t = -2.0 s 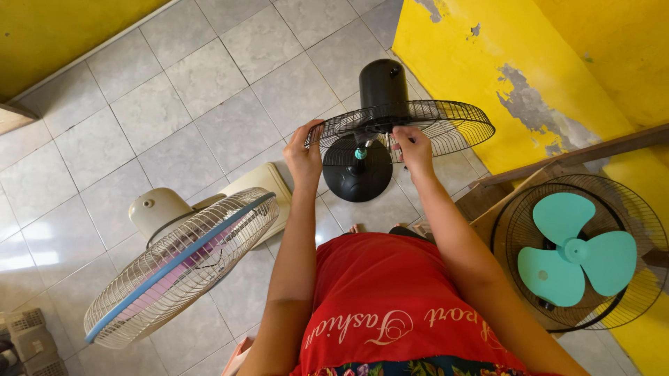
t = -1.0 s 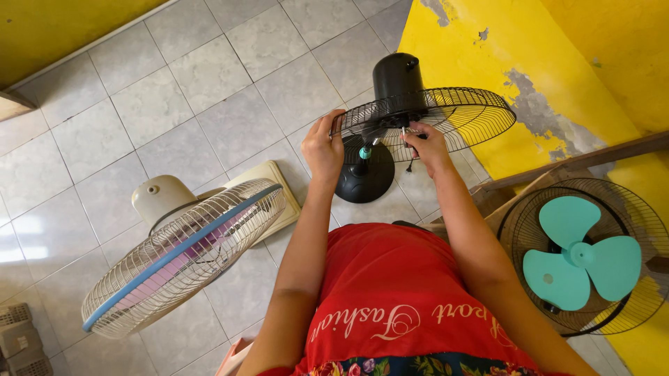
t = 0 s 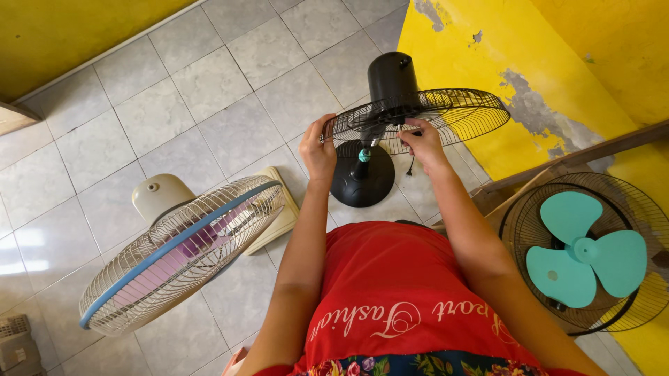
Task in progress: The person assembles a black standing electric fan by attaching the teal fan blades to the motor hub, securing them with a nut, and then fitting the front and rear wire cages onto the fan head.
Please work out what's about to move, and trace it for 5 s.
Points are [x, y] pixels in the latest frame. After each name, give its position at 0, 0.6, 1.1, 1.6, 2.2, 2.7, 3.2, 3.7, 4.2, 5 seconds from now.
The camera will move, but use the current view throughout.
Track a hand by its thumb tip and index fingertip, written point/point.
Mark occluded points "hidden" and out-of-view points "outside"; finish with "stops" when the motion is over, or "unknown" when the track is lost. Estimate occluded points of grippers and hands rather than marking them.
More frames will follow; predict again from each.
black cage lock ring: [412, 131] [407, 134] [406, 120] [408, 122] [412, 142] [411, 154] [399, 141] [399, 130] [397, 134] [402, 124]
right hand: [399, 133]/[404, 121] [394, 138]/[400, 123] [392, 116]/[399, 115] [393, 116]/[401, 115] [409, 123]/[402, 124] [410, 145]/[410, 142] [401, 134]/[404, 132] [391, 122]/[404, 122] [397, 124]/[396, 129] [404, 141]/[407, 125]

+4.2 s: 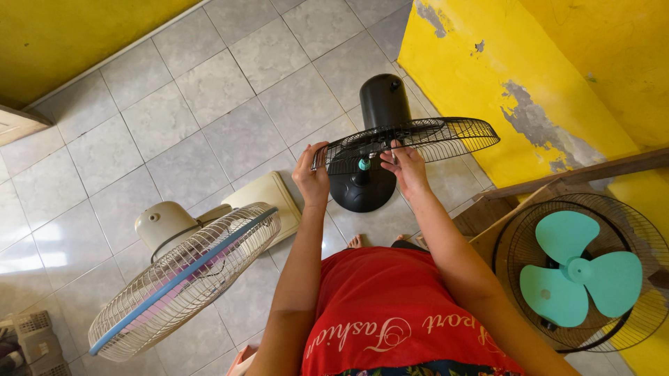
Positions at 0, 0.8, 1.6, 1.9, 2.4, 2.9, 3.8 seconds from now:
black cage lock ring: [395, 153] [400, 145] [399, 140] [398, 139] stops
right hand: [396, 143]/[394, 147] [402, 161]/[405, 146] [405, 163]/[406, 140] [404, 160]/[404, 139] [403, 163]/[401, 142] [400, 161]/[404, 141] [383, 147]/[398, 135]

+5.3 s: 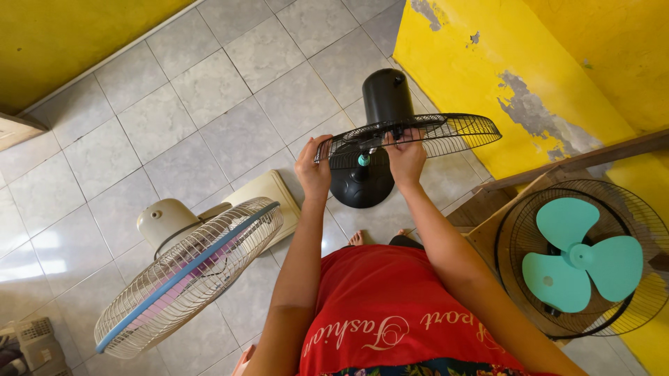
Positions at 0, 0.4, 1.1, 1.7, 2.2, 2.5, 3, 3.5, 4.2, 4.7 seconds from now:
black rear wire cage: [407, 138] [409, 136] [408, 139] [405, 140] [402, 172] stops
teal fan blade: [579, 255] [579, 255] [579, 255] [579, 255] [579, 255] [579, 255] [579, 255] [577, 264] [583, 252] [572, 227]
black cage lock ring: [397, 134] [399, 133] [399, 135] [396, 135] [399, 147] [388, 154] stops
left hand: [328, 141]/[328, 136] [329, 141]/[329, 136] [382, 154]/[380, 151] [377, 140]/[377, 140] [381, 154]/[379, 151] [448, 198]/[449, 196] [525, 273]/[529, 272] [525, 282]/[522, 277] [527, 259]/[520, 249] [505, 261]/[525, 248]
right hand: [387, 134]/[403, 131] [389, 133]/[401, 132] [389, 137]/[402, 131] [388, 137]/[400, 138] [395, 150]/[405, 144] [454, 201]/[453, 199] [531, 279]/[529, 275] [568, 300]/[580, 301] [559, 296]/[553, 288] [538, 237]/[554, 215]

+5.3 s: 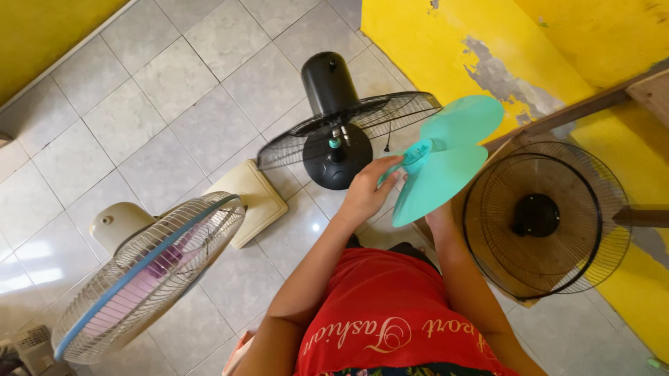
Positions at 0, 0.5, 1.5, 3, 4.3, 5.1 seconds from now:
black rear wire cage: [345, 124] [345, 124] [345, 124] [345, 124] [345, 124] [358, 116]
teal fan blade: [431, 157] [419, 148] [393, 156] [376, 143] [373, 140] [369, 136]
left hand: [397, 175]/[401, 158] [352, 132]/[353, 131] [354, 131]/[359, 129] [341, 187]/[361, 159] [336, 134]/[342, 101] [341, 139]/[342, 111]
right hand: [414, 170]/[429, 151] [402, 170]/[430, 150] [378, 183]/[400, 156] [385, 166]/[375, 154] [365, 163]/[366, 148] [363, 153]/[363, 147]

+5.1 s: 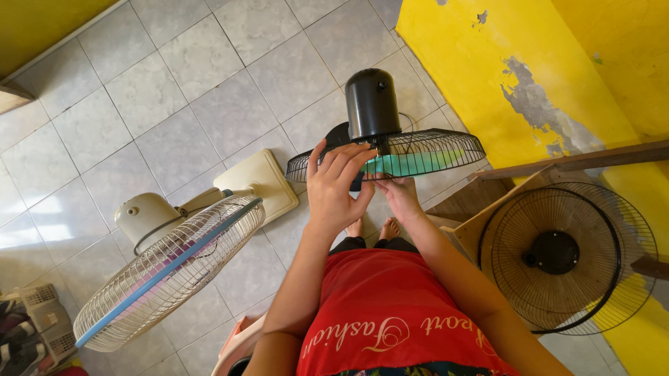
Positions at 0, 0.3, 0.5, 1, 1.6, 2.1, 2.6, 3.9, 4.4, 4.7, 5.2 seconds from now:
left hand: [365, 178]/[372, 153] [363, 183]/[369, 157] [361, 188]/[370, 162] [361, 127]/[369, 109] [368, 148]/[378, 88] [364, 152]/[375, 91] [364, 149]/[374, 90] [536, 276]/[543, 272] [528, 292]/[547, 276] [520, 286]/[536, 279] [532, 275]/[539, 274]
right hand: [380, 177]/[381, 170] [379, 174]/[382, 163] [381, 168]/[382, 156] [378, 168]/[381, 162] [387, 175]/[385, 169] [381, 179]/[384, 169] [392, 173]/[382, 168] [525, 270]/[525, 259] [534, 296]/[541, 286] [541, 294]/[545, 284] [548, 294]/[552, 284]

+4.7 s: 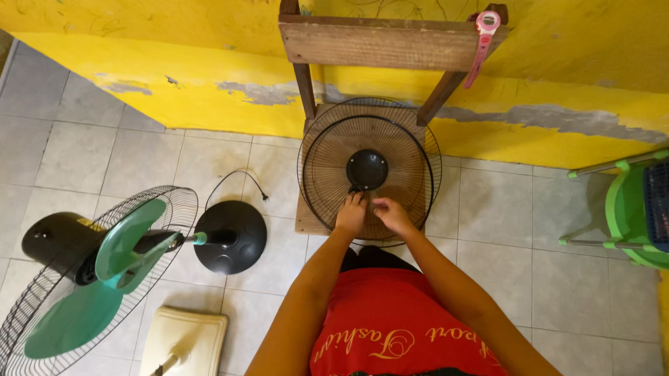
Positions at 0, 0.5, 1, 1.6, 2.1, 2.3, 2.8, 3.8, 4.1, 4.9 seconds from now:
teal fan blade: [115, 272] [115, 272] [115, 272] [115, 272] [115, 272] [102, 256] [96, 258] [95, 255] [90, 256] [97, 257]
black blade cap nut: [355, 193] [353, 195] [304, 219] [186, 255] [171, 239] [173, 239] [171, 238] [170, 238] [173, 234] [169, 240]
left hand: [363, 215]/[366, 199] [356, 202]/[358, 197] [293, 226]/[288, 220] [141, 273]/[157, 260] [131, 257]/[149, 248] stops
right hand: [372, 208]/[370, 197] [373, 203]/[373, 193] [300, 235]/[296, 219] [173, 259]/[178, 244] [151, 253]/[161, 238] [155, 245]/[160, 240] [155, 243]/[158, 246] [153, 241]/[158, 240] [156, 242]/[164, 243] [149, 254]/[158, 238]

